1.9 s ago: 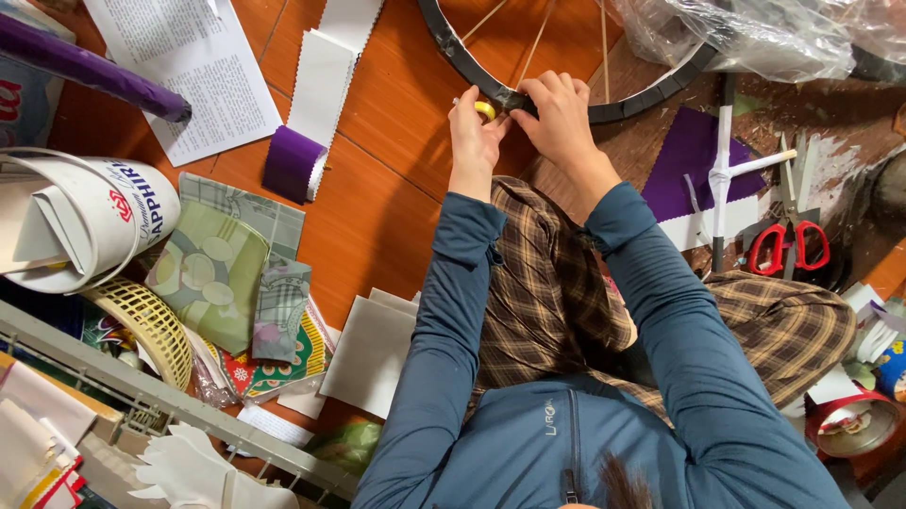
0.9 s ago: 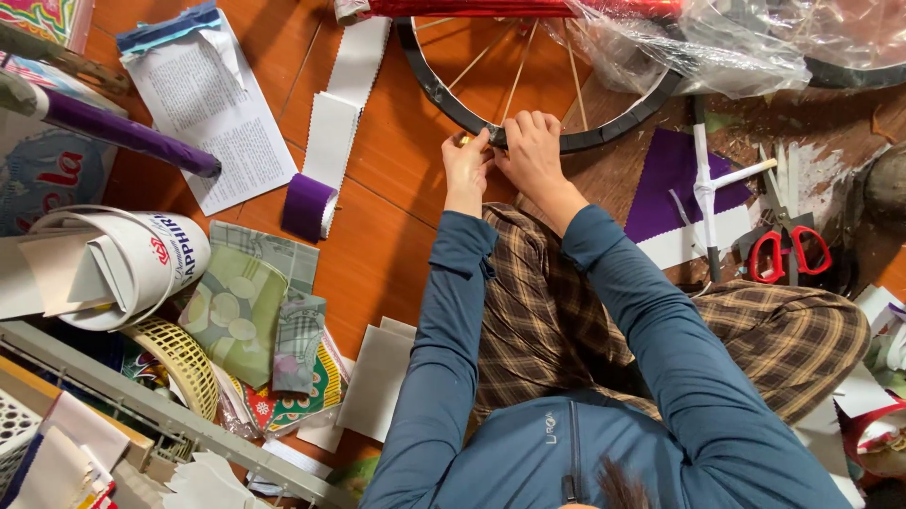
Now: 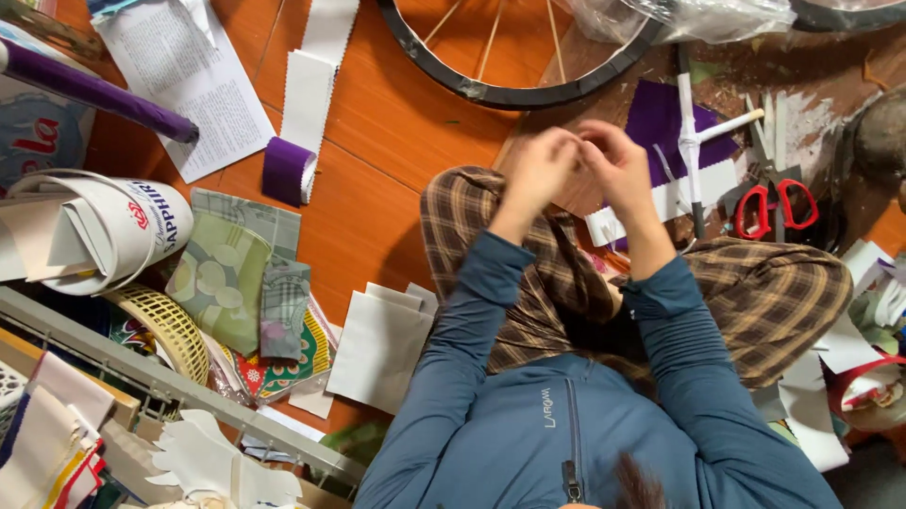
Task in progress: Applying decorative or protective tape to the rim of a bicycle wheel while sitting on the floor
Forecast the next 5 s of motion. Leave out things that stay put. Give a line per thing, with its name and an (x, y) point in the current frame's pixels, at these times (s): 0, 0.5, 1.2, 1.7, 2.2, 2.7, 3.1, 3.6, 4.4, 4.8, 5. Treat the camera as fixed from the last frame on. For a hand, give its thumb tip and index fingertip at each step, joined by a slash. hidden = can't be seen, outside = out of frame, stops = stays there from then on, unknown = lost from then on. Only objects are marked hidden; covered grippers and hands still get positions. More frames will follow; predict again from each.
left hand: (571, 145)/(578, 142) (598, 166)/(602, 155) (585, 123)/(586, 126) (580, 118)/(585, 127) (581, 119)/(581, 131) (583, 119)/(584, 126) (583, 121)/(583, 125) (580, 124)/(577, 123) (575, 129)/(574, 132) (571, 122)/(571, 128) (575, 119)/(571, 123)
right hand: (581, 149)/(576, 135) (603, 154)/(603, 150) (598, 68)/(601, 62) (582, 57)/(583, 54) (580, 62)/(582, 62) (580, 99)/(579, 95) (580, 112)/(577, 113) (579, 117)/(582, 107) (570, 96)/(573, 88) (599, 85)/(599, 97) (600, 91)/(597, 90)

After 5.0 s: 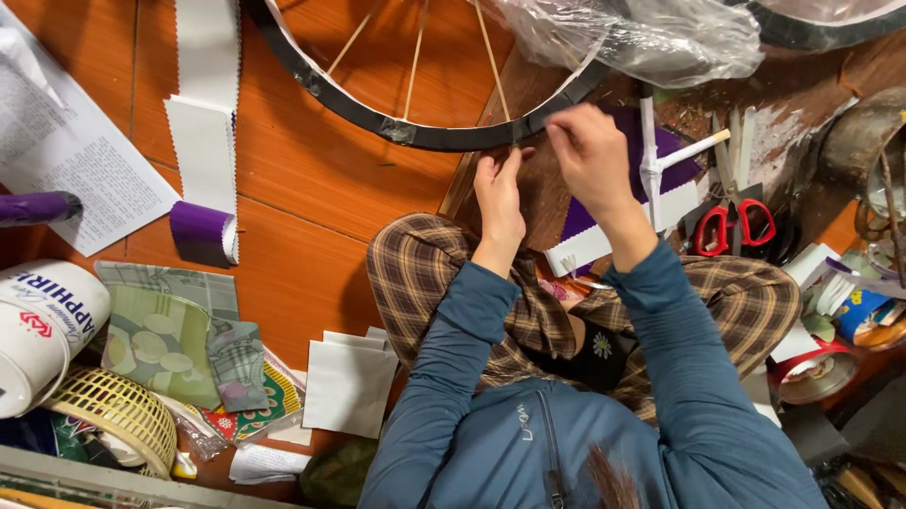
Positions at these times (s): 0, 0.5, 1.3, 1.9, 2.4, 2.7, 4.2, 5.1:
small yellowish roll of clear tape: hidden hidden hidden (505, 118) hidden hidden (511, 116) (532, 150)
left hand: (520, 147)/(517, 145) (523, 151)/(512, 138) (519, 146)/(516, 132) (505, 131)/(514, 120) (491, 134)/(519, 128) (495, 134)/(519, 135) (487, 142)/(494, 134) (501, 132)/(509, 135)
right hand: (547, 127)/(543, 126) (525, 127)/(534, 126) (526, 129)/(530, 121) (529, 128)/(534, 120) (501, 114)/(506, 109) (509, 117)/(513, 115) (502, 90)/(503, 61) (525, 136)/(522, 136)

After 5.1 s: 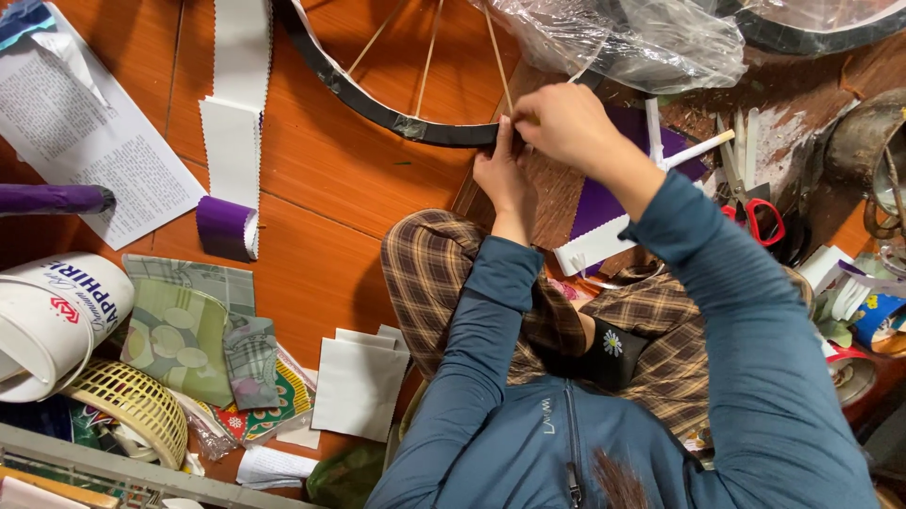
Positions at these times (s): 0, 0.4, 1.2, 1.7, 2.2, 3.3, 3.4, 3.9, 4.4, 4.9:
small yellowish roll of clear tape: (530, 139) (539, 153) (522, 147) (522, 127) (522, 106) (520, 84) (520, 82) (521, 98) (539, 136) (542, 143)
left hand: (499, 122)/(507, 126) (503, 119)/(500, 131) (513, 108)/(500, 123) (520, 106)/(505, 121) (517, 111)/(501, 126) (508, 113)/(505, 125) (511, 115)/(505, 117) (520, 113)/(501, 116) stops
right hand: (522, 123)/(519, 123) (530, 153)/(519, 137) (527, 154)/(528, 148) (531, 140)/(528, 145) (547, 129)/(550, 132) (525, 61)/(529, 52) (525, 60)/(533, 50) (508, 78)/(526, 61) (538, 126)/(525, 114) (547, 130)/(533, 115)

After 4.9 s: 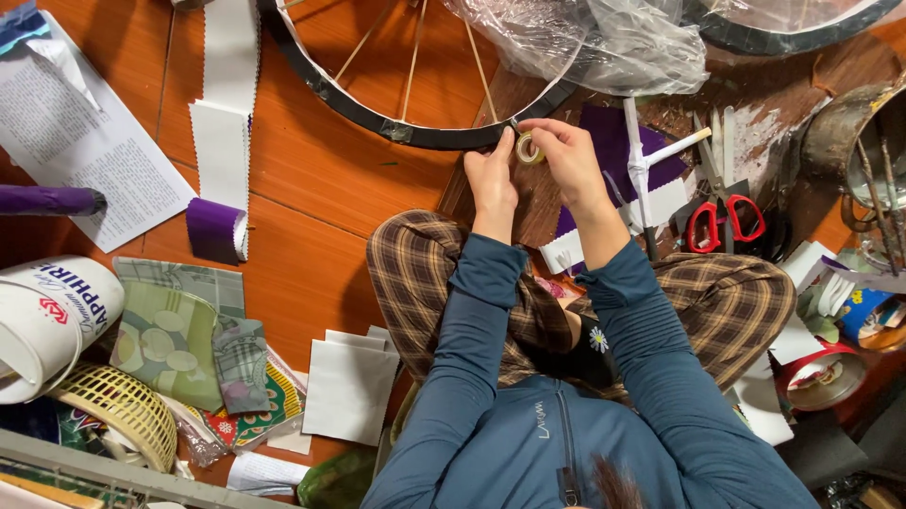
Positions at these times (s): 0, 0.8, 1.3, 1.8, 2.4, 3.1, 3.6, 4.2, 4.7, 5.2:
small yellowish roll of clear tape: (529, 147) (520, 156) (520, 142) (517, 140) (504, 108) (502, 103) (500, 99) (498, 97) hidden hidden
left hand: (512, 119)/(496, 129) (522, 110)/(500, 121) (503, 104)/(496, 120) (490, 107)/(496, 125) (483, 110)/(495, 129) (483, 118)/(506, 128) (484, 111)/(501, 119) (485, 101)/(486, 108) (486, 108)/(489, 107) (497, 104)/(492, 108)
right hand: (534, 134)/(519, 120) (525, 159)/(519, 135) (523, 158)/(525, 142) (516, 149)/(521, 137) (506, 133)/(512, 131) (504, 68)/(515, 66) (486, 84)/(508, 89) (495, 94)/(504, 91) (491, 80)/(495, 75) (480, 72)/(481, 75)

